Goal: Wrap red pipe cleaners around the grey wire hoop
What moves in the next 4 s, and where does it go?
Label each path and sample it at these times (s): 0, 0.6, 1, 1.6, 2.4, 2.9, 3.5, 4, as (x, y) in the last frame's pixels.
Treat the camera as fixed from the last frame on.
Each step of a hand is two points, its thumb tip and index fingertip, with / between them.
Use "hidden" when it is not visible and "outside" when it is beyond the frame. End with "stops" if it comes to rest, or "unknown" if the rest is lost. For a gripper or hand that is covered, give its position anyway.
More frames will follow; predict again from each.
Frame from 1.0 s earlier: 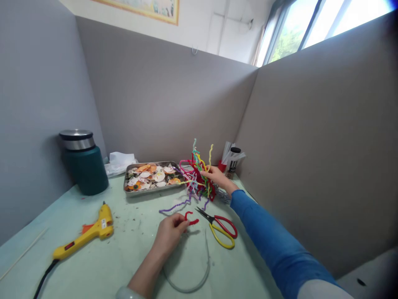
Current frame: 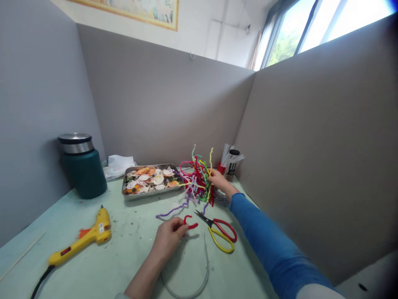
grey wire hoop: (185, 297) (184, 290) (185, 290) (186, 289) (205, 277) (206, 263) (205, 274) (205, 275)
right hand: (207, 180)/(202, 176) (200, 194)/(198, 197) (187, 213)/(185, 215) (185, 224)/(186, 228) (217, 168)/(216, 171) (209, 164)/(209, 164) (210, 165)/(210, 165) (212, 170)/(209, 168)

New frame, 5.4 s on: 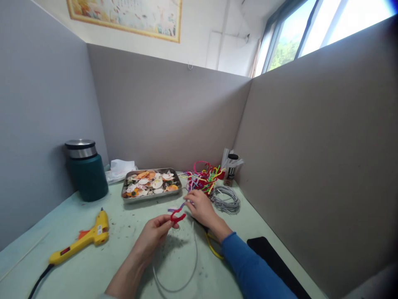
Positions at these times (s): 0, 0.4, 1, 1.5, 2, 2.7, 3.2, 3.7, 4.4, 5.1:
grey wire hoop: (174, 291) (174, 294) (175, 289) (176, 289) (177, 289) (176, 287) (176, 288) (200, 259) (200, 259) (171, 289)
left hand: (177, 220)/(178, 222) (179, 222)/(178, 224) (178, 222)/(177, 224) (178, 222)/(176, 231) (179, 223)/(177, 229) (179, 222)/(176, 228) (180, 222)/(177, 228) (182, 224)/(179, 232) (181, 223)/(179, 231) (176, 221)/(176, 224)
right hand: (186, 203)/(183, 201) (176, 225)/(171, 218) (177, 225)/(175, 223) (177, 227)/(175, 219) (176, 227)/(177, 227) (177, 225)/(176, 223) (203, 184)/(201, 182) (218, 169)/(218, 170) (211, 168)/(212, 169) (175, 218)/(171, 216)

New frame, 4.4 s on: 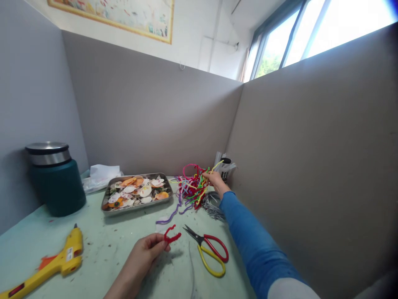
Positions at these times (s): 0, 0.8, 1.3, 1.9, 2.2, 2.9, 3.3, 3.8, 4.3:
grey wire hoop: (193, 281) outside outside outside (194, 290) (194, 286) (194, 287) (194, 293) outside
red pipe cleaner: (171, 237) (165, 232) (163, 228) (166, 232) (175, 244) (175, 244) (174, 245) (177, 253) (180, 258)
tangle of multicoloured pipe cleaners: (194, 186) (196, 187) (196, 187) (196, 187) (193, 184) (189, 180) (185, 186) (172, 189) (170, 192)
left hand: (171, 238)/(169, 247) (165, 237)/(165, 240) (164, 236)/(163, 242) (166, 238)/(165, 247) (175, 247)/(172, 256) (175, 247)/(171, 255) (174, 248)/(170, 255) (175, 255)/(175, 259) (171, 260)/(177, 261)
right hand: (204, 173)/(204, 174) (164, 234)/(159, 230) (163, 237)/(159, 233) (189, 205)/(186, 200) unknown

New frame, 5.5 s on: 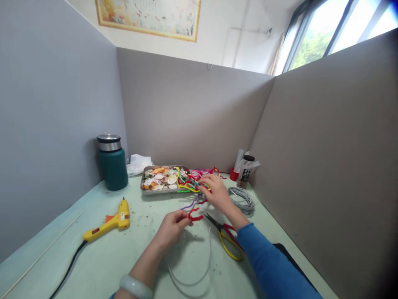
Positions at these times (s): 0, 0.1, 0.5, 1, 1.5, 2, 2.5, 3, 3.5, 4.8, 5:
grey wire hoop: (189, 285) (188, 284) (186, 280) (185, 281) (185, 273) (184, 272) (183, 272) (187, 273) (189, 271) (185, 281) (183, 281)
left hand: (192, 219)/(191, 223) (192, 217)/(191, 221) (192, 216)/(189, 222) (190, 221)/(190, 228) (187, 217)/(188, 222) (188, 215)/(188, 221) (189, 215)/(188, 220) (191, 212)/(190, 215) stops
right hand: (199, 189)/(198, 184) (198, 195)/(196, 197) (199, 213)/(193, 207) (192, 220)/(192, 221) (191, 223)/(190, 226) (189, 225)/(191, 230) (191, 223)/(189, 224) (191, 218)/(187, 225) (189, 220)/(185, 224) (192, 220)/(190, 223) (197, 203)/(198, 202)

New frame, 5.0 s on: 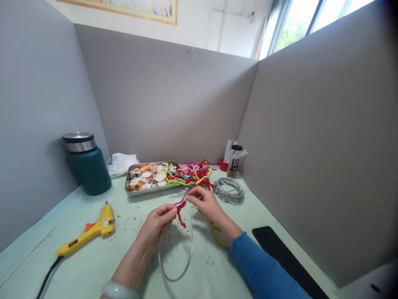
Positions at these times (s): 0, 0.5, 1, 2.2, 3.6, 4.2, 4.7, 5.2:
grey wire hoop: (174, 280) (177, 284) (178, 286) (175, 275) (183, 267) (187, 274) (189, 275) (184, 267)
red pipe cleaner: (180, 211) (184, 216) (185, 218) (181, 210) (187, 209) (189, 212) (190, 214) (184, 207)
tangle of multicoloured pipe cleaners: (189, 174) (195, 169) (194, 168) (200, 171) stops
left hand: (179, 208)/(179, 211) (183, 211)/(182, 216) (184, 213)/(184, 218) (178, 207)/(180, 210) (183, 211)/(183, 209) (186, 213)/(187, 216) (186, 215)/(187, 219) (181, 209)/(180, 213)
right hand: (186, 198)/(187, 196) (199, 179)/(201, 177) (196, 175)/(201, 167) (185, 193)/(183, 195) (185, 209)/(184, 210) (188, 207)/(186, 210) (185, 209)/(182, 210) (183, 212)/(184, 210)

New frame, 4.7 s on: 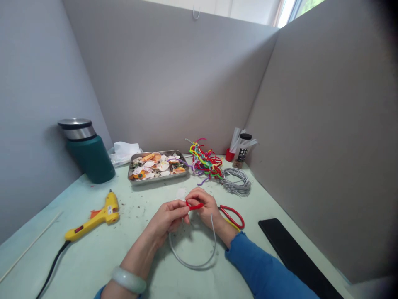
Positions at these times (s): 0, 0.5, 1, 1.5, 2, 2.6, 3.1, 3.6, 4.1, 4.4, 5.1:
grey wire hoop: (193, 267) (188, 258) (188, 258) (189, 260) (188, 259) (189, 260) (173, 250) (150, 237) (153, 234) (162, 239) (183, 255)
red pipe cleaner: (194, 206) (187, 199) (188, 199) (189, 200) (189, 199) (188, 198) (187, 198) (186, 198) (184, 201) (186, 199) (184, 197)
left hand: (190, 206)/(191, 210) (185, 200)/(184, 204) (185, 201)/(183, 203) (186, 201)/(183, 202) (184, 203)/(185, 205) (187, 202)/(184, 205) (186, 205)/(183, 207) (185, 208)/(183, 208) (184, 207)/(182, 207) (185, 206)/(182, 206) (185, 201)/(181, 203)
right hand: (190, 200)/(186, 201) (187, 203)/(187, 201) (186, 204)/(186, 202) (188, 204)/(187, 203) (188, 203)/(188, 205) (188, 203)/(187, 197) (185, 205)/(184, 202) (192, 197)/(189, 193) (192, 197)/(190, 197) (194, 195)/(192, 198) (186, 198)/(186, 197)

